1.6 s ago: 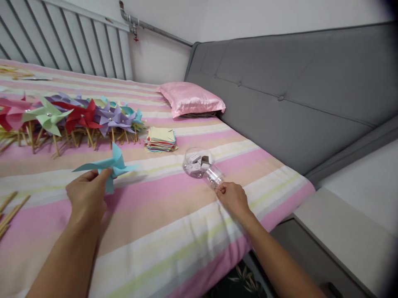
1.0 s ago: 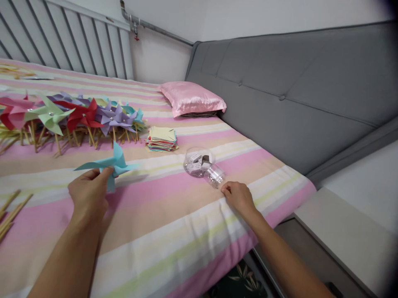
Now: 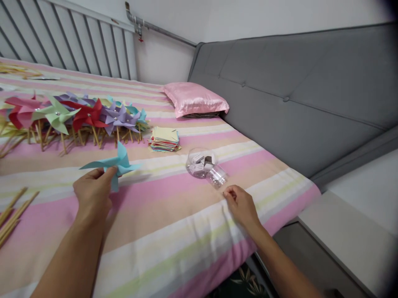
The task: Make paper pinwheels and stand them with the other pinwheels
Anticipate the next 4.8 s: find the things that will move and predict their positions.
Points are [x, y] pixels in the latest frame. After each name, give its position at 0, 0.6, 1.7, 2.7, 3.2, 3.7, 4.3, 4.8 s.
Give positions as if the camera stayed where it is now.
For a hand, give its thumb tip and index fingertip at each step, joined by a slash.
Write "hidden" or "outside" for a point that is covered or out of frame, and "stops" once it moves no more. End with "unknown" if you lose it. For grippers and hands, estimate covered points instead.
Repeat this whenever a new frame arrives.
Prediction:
light blue paper pinwheel: [116, 166] [104, 171] [104, 172] [113, 169] [111, 169] [113, 169] [116, 168] [119, 169]
left hand: [119, 167]/[115, 168] [103, 174]/[105, 177] [104, 172]/[104, 177] [114, 169]/[113, 179] [112, 169]/[110, 181] [115, 170]/[105, 187] [116, 171]/[114, 184] [118, 171]/[118, 178]
right hand: [227, 193]/[225, 196] [142, 169]/[140, 171] [149, 172]/[144, 175] [117, 170]/[118, 171] [116, 171]/[116, 172] [117, 170]/[120, 174] [117, 170]/[114, 169] [119, 170]/[116, 170]

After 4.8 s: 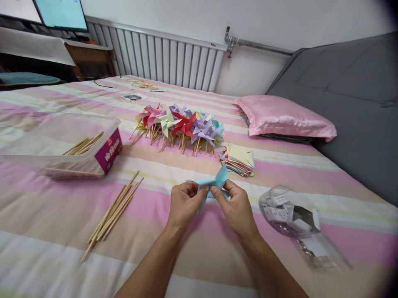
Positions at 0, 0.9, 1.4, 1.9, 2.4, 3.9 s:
light blue paper pinwheel: [211, 184] [211, 185] [211, 185] [212, 185] [211, 187] [218, 189]
left hand: [211, 187]/[207, 192] [213, 188]/[208, 194] [213, 188]/[210, 191] [214, 189]/[211, 196] [216, 193]/[209, 197] [133, 192]/[137, 194]
right hand: [212, 186]/[207, 184] [212, 185]/[208, 184] [212, 185]/[208, 185] [212, 185]/[210, 187] [212, 191]/[210, 187] [216, 189]/[215, 189]

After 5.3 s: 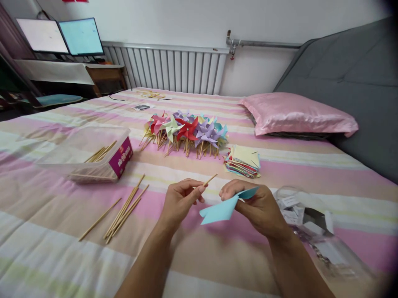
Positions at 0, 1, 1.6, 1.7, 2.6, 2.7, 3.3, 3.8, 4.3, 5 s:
light blue paper pinwheel: [228, 207] [217, 198] stops
wooden stick: [206, 184] [209, 188] [210, 188] [210, 188] [209, 189] [209, 189] [214, 188] [213, 188] stops
left hand: [207, 187]/[208, 188] [204, 192]/[208, 186] stops
right hand: [227, 198]/[225, 202] [226, 193]/[221, 191] [226, 194]/[224, 191] stops

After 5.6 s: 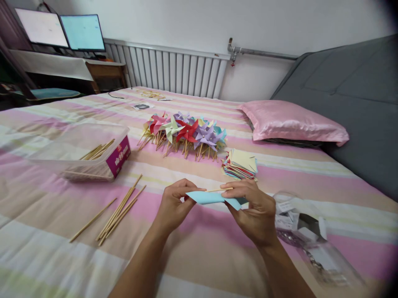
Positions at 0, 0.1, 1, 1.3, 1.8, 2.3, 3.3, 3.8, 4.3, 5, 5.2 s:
light blue paper pinwheel: [213, 198] [213, 198] [216, 193] [228, 183] [221, 170] [224, 170] [219, 165] [217, 164] [224, 169] [223, 168] [221, 166]
left hand: [201, 194]/[208, 190] [201, 194]/[208, 191] [206, 195]/[210, 200] [205, 196]/[210, 196] [210, 194]/[208, 197] [215, 194]/[212, 198] [212, 191]/[209, 194] [210, 192]/[208, 193] [213, 195]/[212, 198] [212, 195]/[211, 197] [211, 193]/[210, 196]
right hand: [223, 196]/[224, 198] [223, 196]/[224, 198] [226, 192]/[228, 192] [230, 182]/[236, 172] [251, 172]/[242, 166] [245, 174]/[241, 164] [246, 175]/[243, 162] [239, 178]/[230, 169] [244, 176]/[235, 168] [244, 176]/[241, 163] [253, 172]/[265, 158]

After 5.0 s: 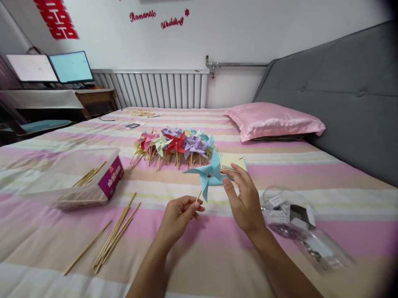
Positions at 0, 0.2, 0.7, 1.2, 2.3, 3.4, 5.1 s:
light blue paper pinwheel: [209, 175] [207, 173] [223, 177] [225, 179] [203, 166] [132, 132] hidden
small metal pin: [209, 175] [207, 173] hidden hidden [203, 166] hidden hidden
wooden stick: [199, 196] [197, 195] [212, 200] [214, 202] [201, 192] [133, 157] hidden
left hand: [202, 202]/[203, 204] [200, 200]/[201, 203] [215, 206]/[216, 212] [218, 211]/[217, 214] [205, 205]/[205, 204] [137, 167]/[141, 169] unknown
right hand: [225, 179]/[223, 168] [232, 174]/[244, 160] [222, 180]/[221, 181] [223, 181]/[223, 185] [212, 185]/[211, 189] [198, 206]/[197, 213] [195, 203]/[195, 211]

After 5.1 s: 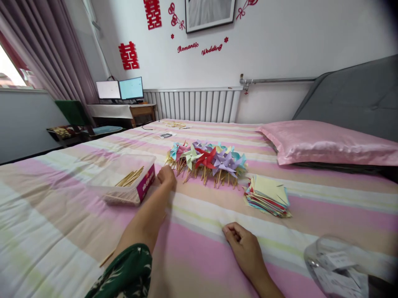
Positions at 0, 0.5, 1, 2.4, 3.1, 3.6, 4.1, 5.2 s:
red paper square: hidden hidden hidden hidden hidden [268, 192] [272, 184] [236, 189]
right hand: [225, 227]/[224, 236] [231, 226]/[228, 232] [254, 217]/[252, 210] [275, 197]/[278, 191] [273, 196]/[271, 188] [279, 197]/[273, 194] [296, 195]/[292, 188] [253, 195]/[249, 191]

